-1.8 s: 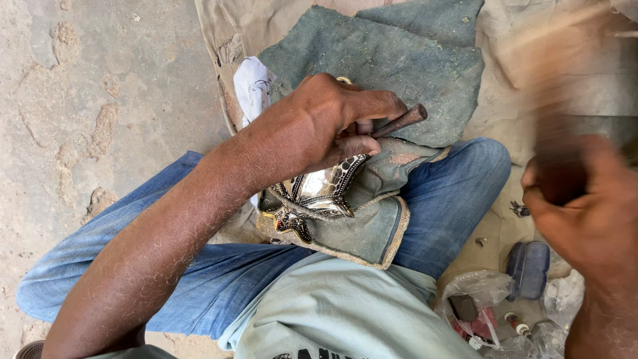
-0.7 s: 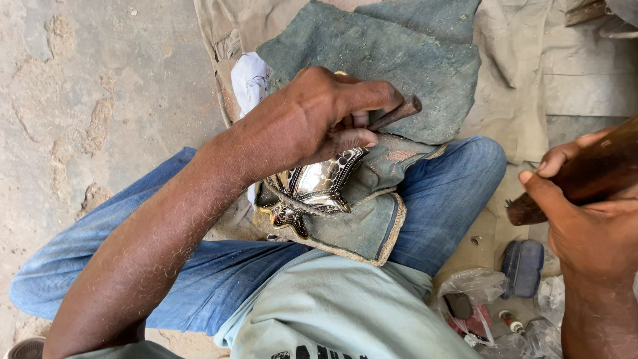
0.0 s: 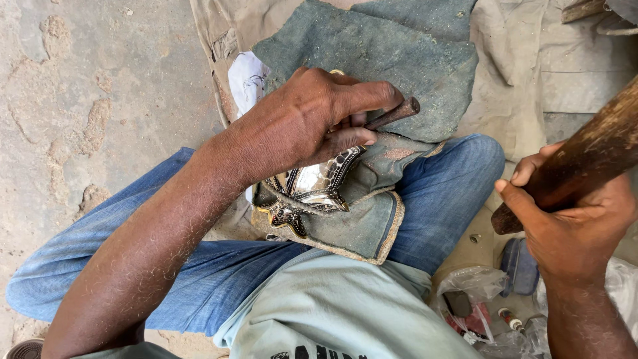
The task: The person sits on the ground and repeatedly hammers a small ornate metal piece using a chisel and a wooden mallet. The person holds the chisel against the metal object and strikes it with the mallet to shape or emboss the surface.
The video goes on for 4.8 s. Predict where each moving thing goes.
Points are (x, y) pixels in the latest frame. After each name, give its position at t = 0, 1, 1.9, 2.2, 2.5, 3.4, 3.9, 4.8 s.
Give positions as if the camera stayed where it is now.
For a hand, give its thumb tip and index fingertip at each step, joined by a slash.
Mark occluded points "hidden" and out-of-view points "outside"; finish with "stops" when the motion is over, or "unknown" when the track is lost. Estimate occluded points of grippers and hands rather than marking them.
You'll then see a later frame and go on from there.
dark metal chisel: (384, 119) (377, 109) (289, 300) (262, 222) (301, 172) (369, 172) (373, 172) (365, 170)
wooden mallet stick: (588, 160) (595, 121) (442, 221) (443, 215) (540, 205) (498, 200) (509, 204) (530, 191)
left hand: (375, 145)/(388, 103) (371, 139)/(374, 98) (316, 332)/(320, 310) (296, 233)/(291, 214) (329, 185)/(321, 162) (362, 189)/(383, 154) (363, 191)/(386, 154) (357, 190)/(377, 152)
right hand: (508, 178)/(539, 157) (521, 176)/(555, 156) (426, 237)/(451, 193) (432, 222)/(457, 182) (488, 229)/(516, 189) (493, 256)/(530, 192) (489, 250)/(533, 193) (494, 244)/(537, 187)

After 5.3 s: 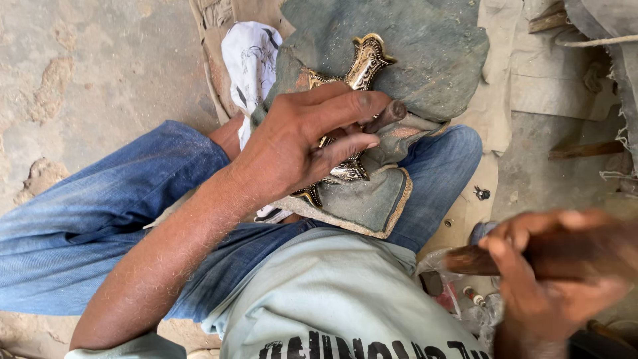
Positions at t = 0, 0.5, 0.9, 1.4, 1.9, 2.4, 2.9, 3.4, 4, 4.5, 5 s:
dark metal chisel: (377, 122) (369, 117) (378, 121) (375, 122) (376, 124) (381, 123) (382, 117) (376, 108) (380, 117) stops
wooden mallet stick: (563, 257) (565, 191) (518, 113) (479, 124) (470, 132) (478, 133) (574, 146) (570, 172) (483, 121) (569, 103) (511, 103)
left hand: (375, 149)/(383, 108) (372, 141)/(376, 107) (374, 143)/(386, 100) (373, 142)/(387, 102) (377, 144)/(391, 104) (379, 145)/(395, 102) (379, 140)/(396, 91) (374, 135)/(386, 92) (378, 137)/(395, 91) stops
right hand: (487, 235)/(525, 248) (495, 191)/(527, 169) (511, 159)/(533, 130) (511, 157)/(530, 123) (505, 169)/(522, 137) (510, 173)/(534, 147) (492, 191)/(530, 165) (497, 177)/(529, 160) (512, 160)/(533, 125) (507, 153)/(535, 123) (509, 152)/(528, 125)

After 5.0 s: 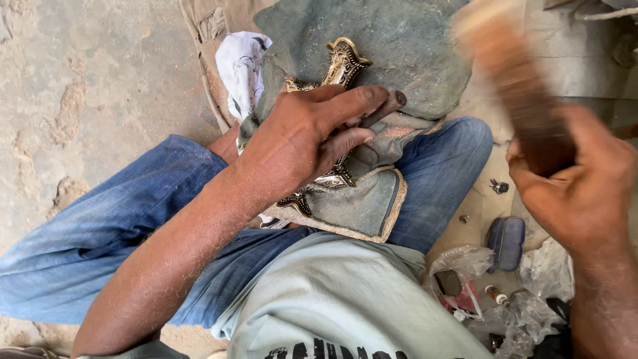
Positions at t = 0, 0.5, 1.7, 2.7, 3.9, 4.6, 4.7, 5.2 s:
dark metal chisel: (377, 114) (379, 116) (378, 119) (369, 133) (335, 133) (349, 145) (351, 144) (347, 148)
wooden mallet stick: (518, 95) (516, 100) (489, 123) (496, 116) (553, 204) (535, 129) (480, 149) (467, 160)
left hand: (376, 134)/(387, 92) (376, 134)/(389, 93) (375, 138)/(393, 94) (370, 150)/(381, 118) (338, 157)/(339, 116) (344, 163)/(359, 126) (343, 165)/(358, 126) (344, 166)/(359, 132)
right hand: (518, 146)/(537, 117) (516, 149)/(529, 119) (519, 163)/(534, 133) (508, 176)/(528, 150) (482, 205)/(514, 193) (466, 185)/(493, 156) (482, 201)/(500, 161) (490, 206)/(511, 184)

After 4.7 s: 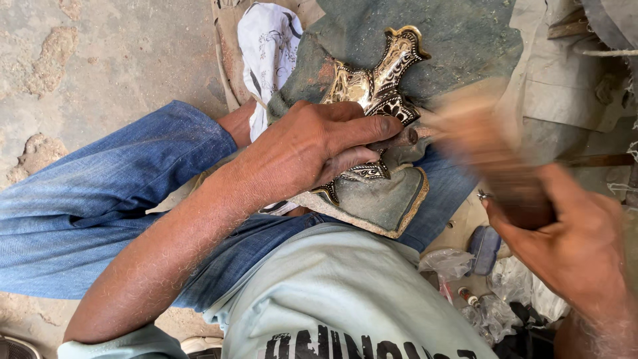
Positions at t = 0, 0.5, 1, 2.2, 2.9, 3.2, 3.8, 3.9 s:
dark metal chisel: (387, 142) (382, 146) (384, 149) (400, 143) stops
wooden mallet stick: (495, 162) (477, 171) (477, 175) (571, 170) (549, 150) (487, 156) (483, 158) (558, 162)
left hand: (375, 162)/(397, 125) (376, 164)/(397, 131) (377, 168)/(400, 135) (387, 163)/(407, 129) (387, 162)/(405, 124) stops
right hand: (491, 211)/(514, 175) (494, 217)/(517, 197) (491, 218)/(508, 199) (486, 210)/(507, 203) (507, 202)/(533, 167) (504, 194)/(521, 165) (503, 194)/(515, 170) (499, 188)/(520, 160)

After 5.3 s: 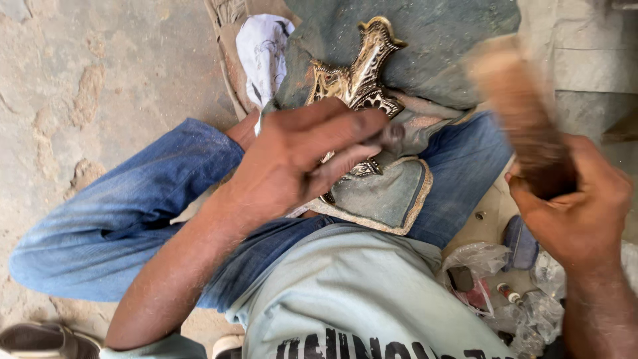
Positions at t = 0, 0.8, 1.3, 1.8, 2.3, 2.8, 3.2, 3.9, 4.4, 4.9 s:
dark metal chisel: (376, 139) (366, 88) (374, 94) (348, 80) (349, 82) (350, 84) (358, 85) (358, 88) (365, 89) (369, 86)
wooden mallet stick: (523, 122) (603, 154) (625, 155) (524, 15) (457, 39) (443, 28) (455, 39) (503, 12) (601, 14) (617, 28)
left hand: (385, 155)/(395, 116) (370, 119)/(367, 76) (376, 116)/(382, 73) (359, 105)/(340, 57) (359, 105)/(341, 59) (364, 107)/(348, 62) (367, 107)/(354, 61) (366, 111)/(356, 73) (368, 114)/(362, 70) (370, 115)/(366, 75)
right hand: (522, 168)/(538, 147) (524, 179)/(559, 149) (548, 164)/(604, 135) (583, 64)/(583, 17) (556, 84)/(534, 37) (556, 89)/(533, 30) (536, 84)/(528, 23) (526, 82)/(533, 20) (527, 92)/(518, 39) (523, 91)/(534, 40)

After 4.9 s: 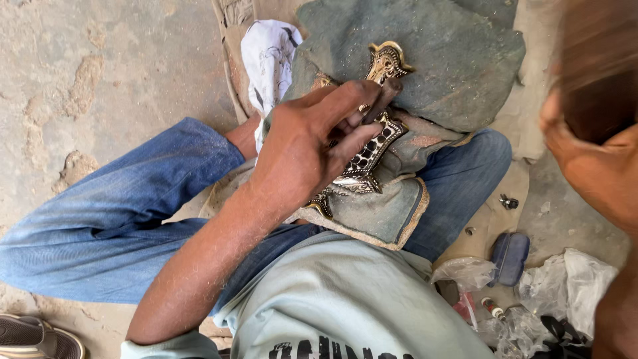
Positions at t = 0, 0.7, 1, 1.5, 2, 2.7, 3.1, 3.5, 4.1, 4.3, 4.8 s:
dark metal chisel: (375, 110) (366, 111) (372, 108) (371, 108) (385, 105) (392, 108) (392, 106) (380, 101) (379, 124) (381, 132) (388, 132)
wooden mallet stick: (603, 70) (612, 90) (626, 80) (631, 132) (581, 73) (559, 95) (513, 118) outside outside (608, 139) (616, 176)
left hand: (374, 136)/(373, 99) (369, 136)/(367, 95) (371, 134)/(371, 94) (379, 131)/(377, 92) (385, 132)/(399, 81) (390, 138)/(409, 91) (386, 134)/(405, 88) (383, 129)/(394, 89) (380, 154)/(380, 113) (389, 157)/(390, 118) (388, 160)/(399, 118)
right hand: (518, 121)/(528, 75) (545, 123)/(566, 80) (538, 123)/(553, 87) (559, 143)/(593, 119) (542, 150)/(569, 127) (552, 164)/(571, 133) (547, 172)/(559, 131) (558, 162)/(592, 142) (561, 159)/(613, 131) (533, 179)/(567, 136) (500, 224)/(525, 183)

